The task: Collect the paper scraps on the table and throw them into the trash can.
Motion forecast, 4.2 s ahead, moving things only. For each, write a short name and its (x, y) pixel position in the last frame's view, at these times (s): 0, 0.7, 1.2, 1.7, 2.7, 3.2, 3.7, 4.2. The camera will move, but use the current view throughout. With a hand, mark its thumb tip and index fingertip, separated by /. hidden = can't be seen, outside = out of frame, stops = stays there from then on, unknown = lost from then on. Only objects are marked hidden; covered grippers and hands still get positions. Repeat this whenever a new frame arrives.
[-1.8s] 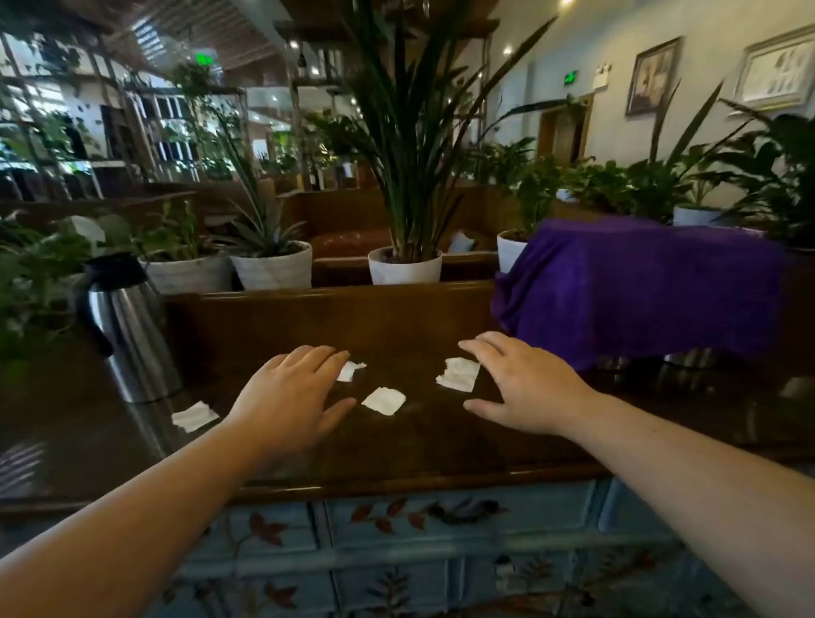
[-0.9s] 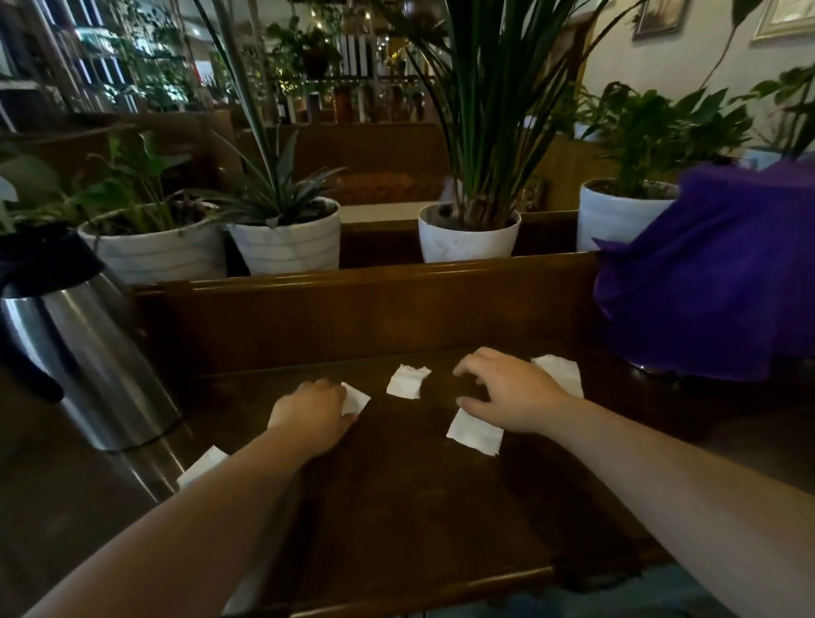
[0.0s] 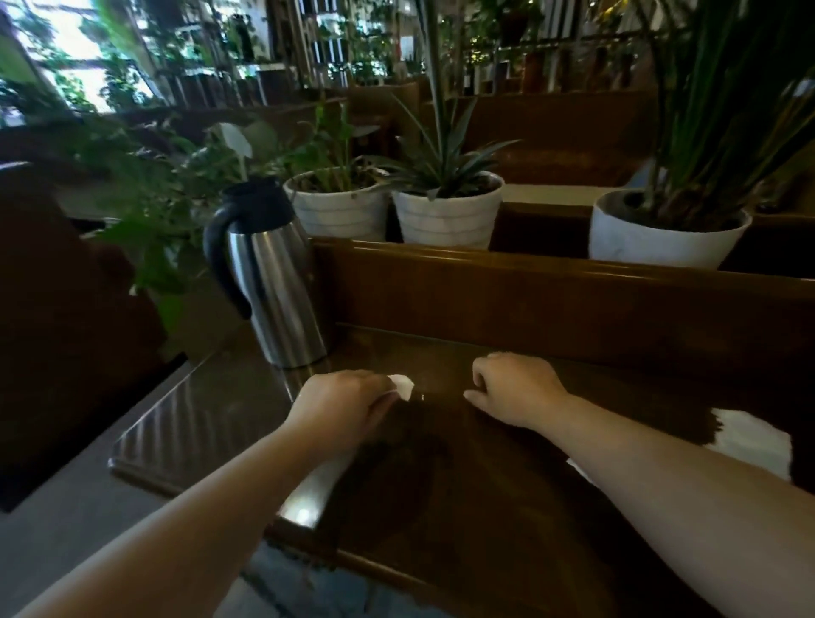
white paper scrap: (337, 409) (344, 414) (359, 406) (453, 402) (533, 429) (589, 435) (629, 440) (690, 473)
white paper scrap: (400, 386) (324, 390) hidden hidden hidden hidden hidden hidden
white paper scrap: (579, 470) (579, 470) (579, 470) (581, 464) (604, 455) (732, 419) (716, 434) (804, 515)
white paper scrap: (751, 442) (751, 442) (751, 442) (751, 442) (751, 442) (740, 462) (709, 442) (787, 515)
left hand: (398, 391)/(398, 386) (314, 397)/(316, 395) (347, 420)/(333, 389) (441, 406)/(433, 407) (543, 434)/(531, 436) (615, 441)/(597, 445) (663, 443)/(643, 448) (742, 488)/(712, 482)
right hand: (465, 392)/(477, 386) (416, 387)/(407, 389) (368, 394)/(359, 391) (530, 418)/(522, 414) (601, 464)/(604, 444) (755, 429)/(744, 413) (730, 450)/(732, 422) (814, 522)/outside

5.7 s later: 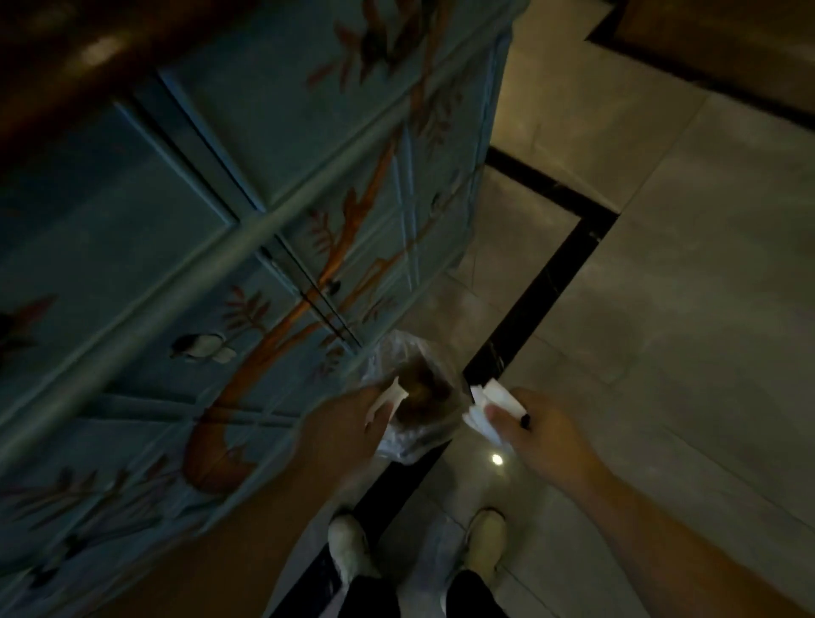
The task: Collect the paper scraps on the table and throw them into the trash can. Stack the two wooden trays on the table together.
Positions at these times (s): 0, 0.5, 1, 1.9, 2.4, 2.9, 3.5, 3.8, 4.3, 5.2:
white paper scrap: (499, 403) (459, 399) hidden hidden hidden hidden hidden hidden hidden hidden
white paper scrap: (484, 419) (450, 413) hidden hidden hidden hidden hidden hidden hidden hidden
left hand: (387, 401)/(378, 414) (394, 397)/(390, 392) (402, 408)/(399, 403) (552, 276)/(553, 219) unknown
right hand: (486, 409)/(485, 411) (451, 400)/(454, 409) (434, 405)/(434, 410) (612, 306)/(649, 203) unknown

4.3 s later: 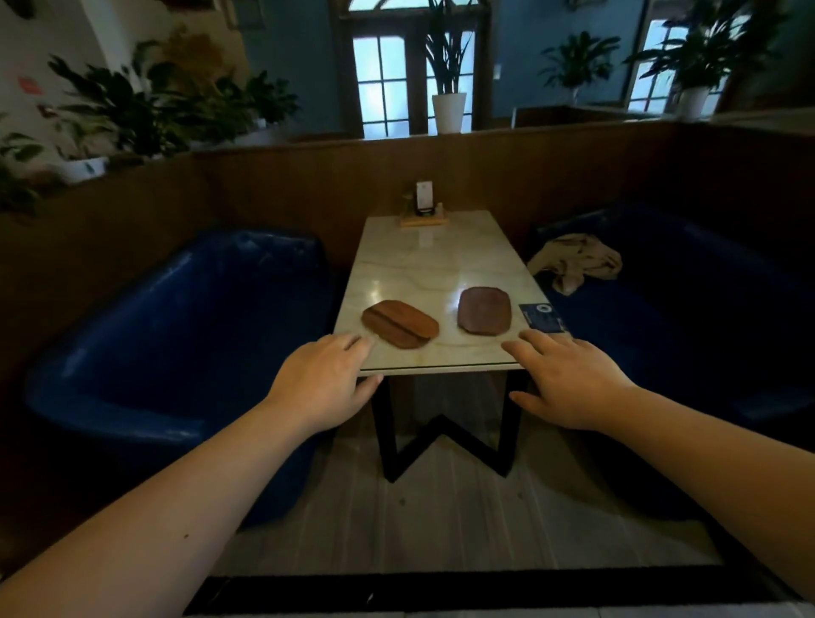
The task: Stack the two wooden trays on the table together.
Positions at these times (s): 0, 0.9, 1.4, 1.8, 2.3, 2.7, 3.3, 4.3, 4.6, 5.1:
wooden tray with dark stripe: (400, 324) (400, 324) (400, 324) (400, 322) (408, 320) (450, 299) (483, 308) (478, 311) stops
left hand: (383, 373)/(373, 335) (409, 294)/(400, 282) (381, 288)/(376, 286) (371, 304)/(367, 307) (378, 302)/(372, 302) (421, 279)/(420, 280) (469, 283)/(468, 284) (468, 289)/(464, 289) (447, 304)/(440, 306) (443, 308)/(436, 316)
right hand: (505, 395)/(502, 341) (483, 305)/(485, 290) (442, 305)/(449, 302) (434, 316)/(443, 318) (439, 322)/(444, 321) (477, 308)/(482, 305) (504, 324)/(508, 323) (503, 322)/(506, 327) (517, 310)/(516, 308) (514, 306)/(516, 308)

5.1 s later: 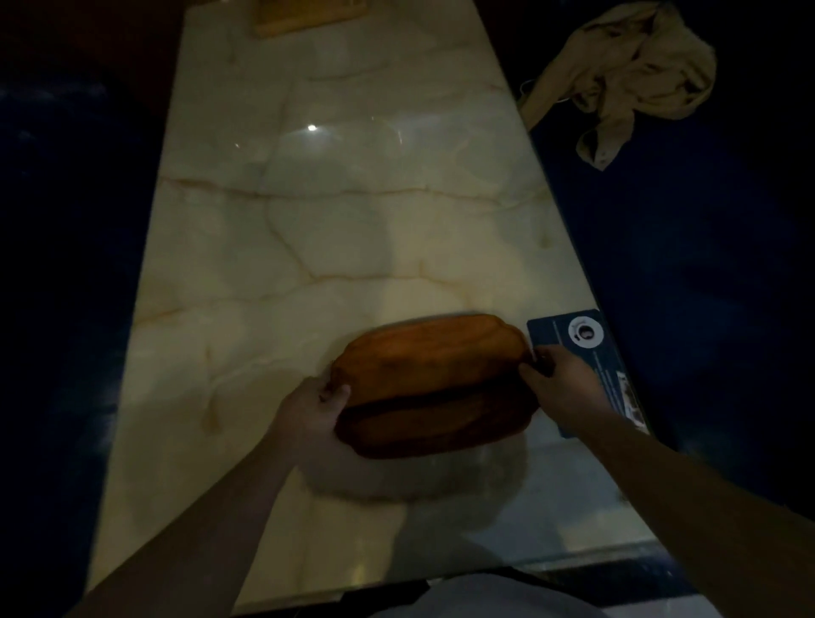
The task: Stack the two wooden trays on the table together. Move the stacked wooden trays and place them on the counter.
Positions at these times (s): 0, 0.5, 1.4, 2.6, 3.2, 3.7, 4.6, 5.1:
wooden tray with dark stripe: (433, 386) (430, 388) outside hidden hidden hidden hidden hidden
left hand: (349, 382)/(338, 389) (341, 381)/(331, 385) outside unknown
right hand: (520, 363)/(524, 356) (502, 352)/(516, 340) outside unknown

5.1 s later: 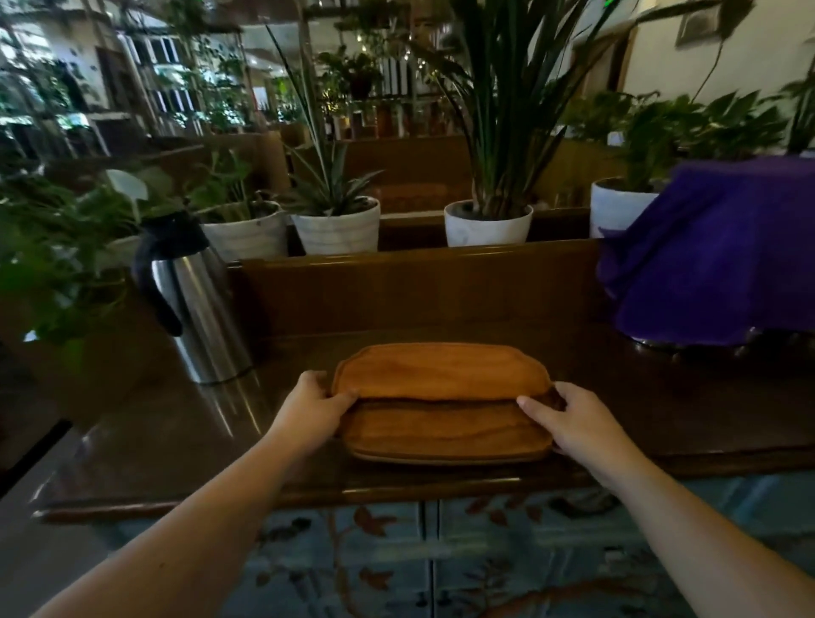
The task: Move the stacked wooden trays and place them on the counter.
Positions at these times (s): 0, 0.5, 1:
wooden tray with dark stripe: (443, 401) (424, 358) (418, 356)
plain brown wooden tray: (443, 463) (426, 401) (420, 396)
left hand: (355, 386)/(330, 370) (357, 355)/(355, 355) (356, 355)/(351, 356)
right hand: (516, 392)/(517, 394) (475, 344)/(484, 346) (466, 339)/(480, 346)

